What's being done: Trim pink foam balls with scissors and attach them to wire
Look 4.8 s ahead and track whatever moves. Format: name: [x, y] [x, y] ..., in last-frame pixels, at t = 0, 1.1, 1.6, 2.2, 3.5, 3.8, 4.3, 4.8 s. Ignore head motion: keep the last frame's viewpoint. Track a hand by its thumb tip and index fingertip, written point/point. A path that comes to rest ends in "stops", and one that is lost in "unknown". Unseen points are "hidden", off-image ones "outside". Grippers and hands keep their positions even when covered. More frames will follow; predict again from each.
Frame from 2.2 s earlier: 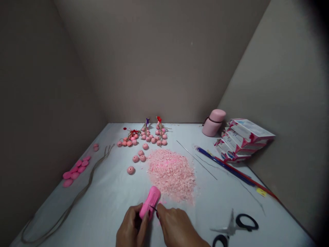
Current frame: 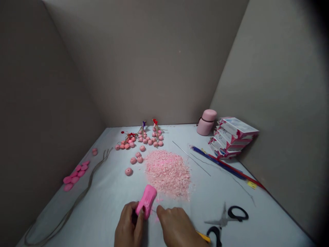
yellow-handled craft knife: [156, 212] [151, 208] [150, 208] [155, 210] [155, 210] [157, 211] [153, 207] [156, 211]
right hand: [170, 224]/[160, 217] [163, 222]/[152, 213] [163, 219]/[153, 214] [170, 221]/[159, 217] [171, 222]/[159, 217] [171, 219]/[161, 216] [164, 218]/[155, 214] [170, 223]/[160, 219]

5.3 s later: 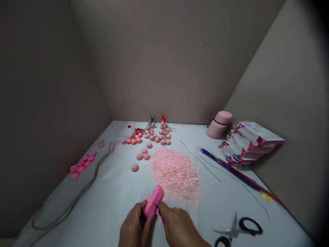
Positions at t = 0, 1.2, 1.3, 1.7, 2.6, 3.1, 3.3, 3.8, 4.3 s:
pink soap bar: [154, 200] [154, 200] [154, 200] [154, 201] [153, 196] [153, 196] [152, 197] [152, 201] [150, 206]
yellow-handled craft knife: [158, 207] [159, 209] [159, 209] [160, 211] [158, 209] [161, 210] [165, 204] [180, 185] [181, 187]
left hand: [151, 212]/[148, 205] [151, 212]/[148, 205] [151, 212]/[148, 205] [152, 212]/[147, 204] [150, 210]/[148, 200] [151, 212]/[148, 200] [149, 210]/[148, 200] [150, 211]/[149, 202] outside
right hand: [166, 218]/[157, 212] [169, 222]/[160, 215] [168, 223]/[160, 217] [174, 226]/[163, 218] [169, 218]/[160, 214] [176, 219]/[164, 215] [179, 215]/[170, 214] [186, 194]/[182, 194] [186, 191]/[184, 193]

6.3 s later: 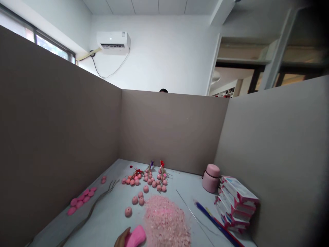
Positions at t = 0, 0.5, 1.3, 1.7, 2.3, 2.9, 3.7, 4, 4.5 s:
pink soap bar: hidden [136, 246] outside outside outside outside outside stops

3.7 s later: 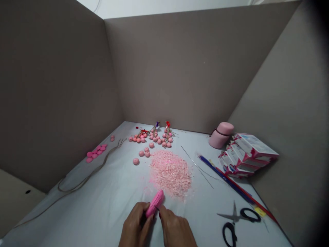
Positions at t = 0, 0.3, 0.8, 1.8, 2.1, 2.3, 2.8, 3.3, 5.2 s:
left hand: [154, 214]/[154, 212] [153, 214]/[153, 211] [154, 214]/[154, 212] [152, 211]/[151, 207] stops
right hand: [168, 220]/[158, 213] [173, 224]/[161, 217] [169, 221]/[160, 217] [169, 223]/[158, 216] [168, 222]/[158, 216] [170, 224]/[159, 217] [166, 218]/[158, 218] [166, 219]/[158, 217] unknown

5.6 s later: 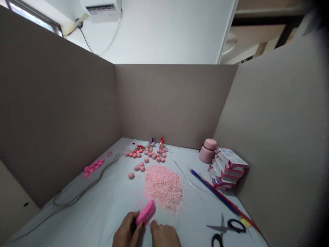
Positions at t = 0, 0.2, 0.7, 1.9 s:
pink soap bar: [145, 214] [146, 213] [145, 211] [151, 220]
yellow-handled craft knife: [150, 224] [151, 220] [148, 220] [161, 218]
left hand: [144, 221]/[143, 218] [143, 220]/[144, 218] [143, 219]/[143, 218] [149, 220]/[150, 205]
right hand: [162, 232]/[154, 230] [160, 229]/[153, 229] [156, 226]/[150, 225] [166, 223]/[162, 228]

